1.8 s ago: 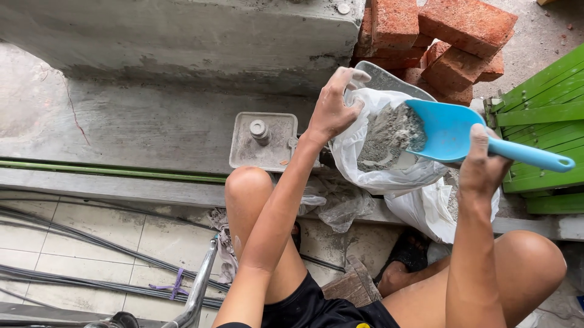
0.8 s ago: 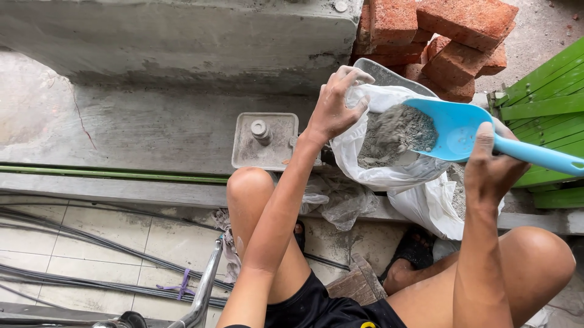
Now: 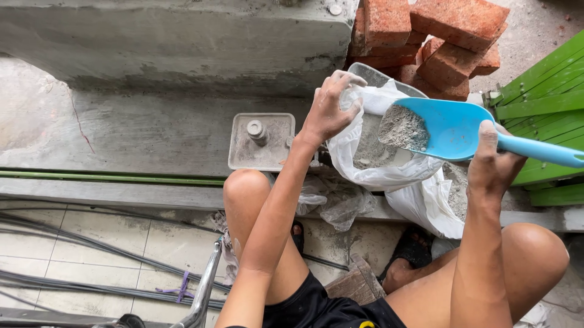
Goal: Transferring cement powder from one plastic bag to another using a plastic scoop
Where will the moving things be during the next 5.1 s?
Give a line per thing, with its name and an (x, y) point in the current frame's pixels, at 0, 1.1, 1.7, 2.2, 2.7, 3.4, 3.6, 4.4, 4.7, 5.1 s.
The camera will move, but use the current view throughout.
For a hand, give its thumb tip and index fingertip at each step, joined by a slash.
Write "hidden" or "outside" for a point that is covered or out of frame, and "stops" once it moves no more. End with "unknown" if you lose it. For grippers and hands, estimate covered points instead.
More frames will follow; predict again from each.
blue plastic scoop: (464, 132) (469, 133) (464, 132) (449, 132) (436, 132) (435, 133) (436, 133) (421, 131) (431, 131) (490, 150)
left hand: (358, 104)/(365, 89) (354, 104)/(360, 85) (361, 100)/(357, 77) (347, 111)/(354, 86) (364, 98)/(351, 77) (365, 99)/(354, 79) (365, 97)/(354, 78) (363, 100)/(353, 79) (358, 96)/(353, 77) (409, 116)/(408, 97)
right hand: (489, 123)/(489, 125) (490, 122)/(490, 121) (487, 122)/(487, 121) (462, 121)/(465, 113) (452, 118)/(449, 125) (448, 119)/(450, 124) (449, 120)/(450, 125) (429, 121)/(435, 123) (450, 121)/(448, 125) (527, 141)/(518, 146)

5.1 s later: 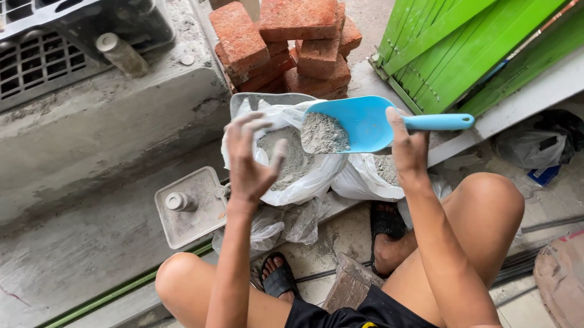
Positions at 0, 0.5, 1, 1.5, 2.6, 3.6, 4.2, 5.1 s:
blue plastic scoop: (374, 124) (467, 130) (437, 150) (438, 151) (393, 167) (370, 182) (379, 193) (379, 193)
left hand: (284, 138)/(273, 123) (396, 154)/(401, 138) (398, 206)/(385, 193) (381, 190)/(383, 186) (202, 162)/(199, 171) (229, 172)/(213, 191) (214, 170)/(208, 177) (180, 162)/(188, 173)
right hand: (393, 107)/(394, 109) (472, 127)/(480, 126) (426, 153)/(432, 143) (420, 148)/(429, 139) (415, 154)/(420, 146) (375, 181)/(388, 159) (344, 117)/(345, 121) (317, 118)/(319, 105)

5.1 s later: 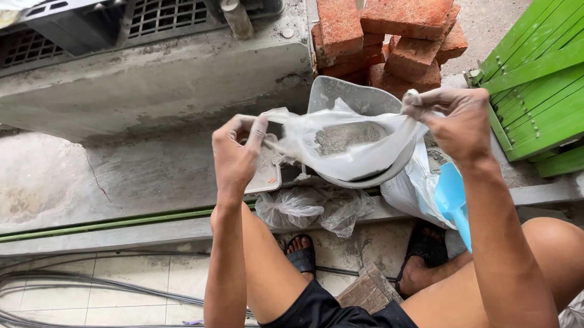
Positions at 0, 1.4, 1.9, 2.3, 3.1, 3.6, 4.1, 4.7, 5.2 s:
white plastic bag of cement: (349, 144) (354, 147) (348, 154) (351, 143) (365, 134) (368, 156) (367, 159) (368, 157) (363, 156)
left hand: (266, 117)/(268, 128) (307, 138)/(255, 128) (383, 187)/(371, 187) (383, 161)/(391, 162) (290, 118)/(281, 123) (326, 178)/(302, 168) (302, 193)/(295, 158) (325, 180)/(322, 168) (313, 168)/(310, 171)
right hand: (399, 112)/(406, 100) (401, 161)/(418, 152) (310, 139)/(325, 131) (324, 80)/(323, 92) (430, 64)/(420, 76) (403, 127)/(426, 142) (426, 152)/(455, 137) (415, 161)/(420, 160) (403, 173)/(421, 157)

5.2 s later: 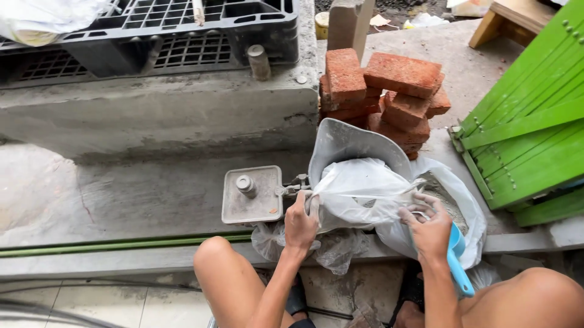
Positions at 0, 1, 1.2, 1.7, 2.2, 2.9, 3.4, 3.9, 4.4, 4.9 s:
white plastic bag of cement: (361, 191) (363, 194) (365, 192) (362, 190) (362, 186) (364, 183) (362, 183) (361, 182) stops
left hand: (319, 198)/(316, 200) (326, 203)/(311, 196) (323, 201)/(310, 190) (312, 178)/(309, 179) (305, 169)/(310, 174) (327, 167)/(313, 158) (322, 152)/(314, 156) (316, 147)/(313, 151) stops
right hand: (401, 209)/(416, 195) (415, 192)/(416, 193) (419, 182)/(421, 183) (415, 167)/(418, 169) (406, 150)/(409, 151) (394, 132)/(399, 131) (387, 148)/(388, 144) (387, 139)/(387, 140) (389, 136)/(389, 138) (385, 134)/(385, 138)

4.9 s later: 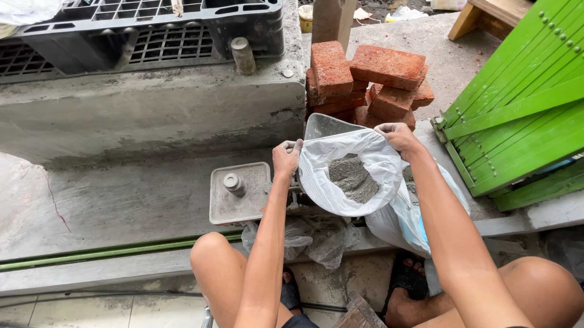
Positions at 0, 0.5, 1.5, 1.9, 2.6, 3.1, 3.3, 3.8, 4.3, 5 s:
left hand: (302, 140)/(302, 146) (317, 132)/(312, 131) (312, 132)/(305, 137) (308, 136)/(303, 137) (308, 179)/(301, 185) (301, 186)/(298, 200) (320, 193)/(316, 215) (325, 212)/(321, 221) (324, 214)/(311, 224) (318, 203)/(312, 216)
right hand: (374, 128)/(373, 132) (356, 133)/(356, 124) (345, 123)/(346, 121) (350, 128)/(355, 118) (391, 161)/(395, 160) (409, 163)/(421, 167) (400, 179)/(412, 188) (403, 195)/(416, 198) stops

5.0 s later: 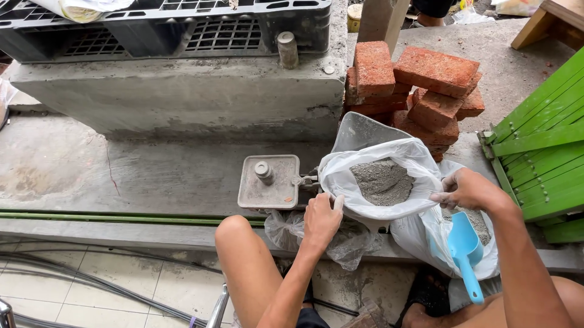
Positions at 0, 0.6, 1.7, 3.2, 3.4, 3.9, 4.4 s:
left hand: (341, 197)/(333, 209) (345, 197)/(339, 213) (350, 205)/(350, 216) (357, 217)/(355, 226) (347, 213)/(345, 213) (332, 181)/(330, 191) (325, 170)/(325, 176)
right hand: (428, 201)/(446, 206) (424, 205)/(443, 210) (428, 200)/(449, 205) (428, 217)/(444, 216) (426, 210)/(452, 202) (412, 174)/(433, 170) (416, 166)/(425, 164)

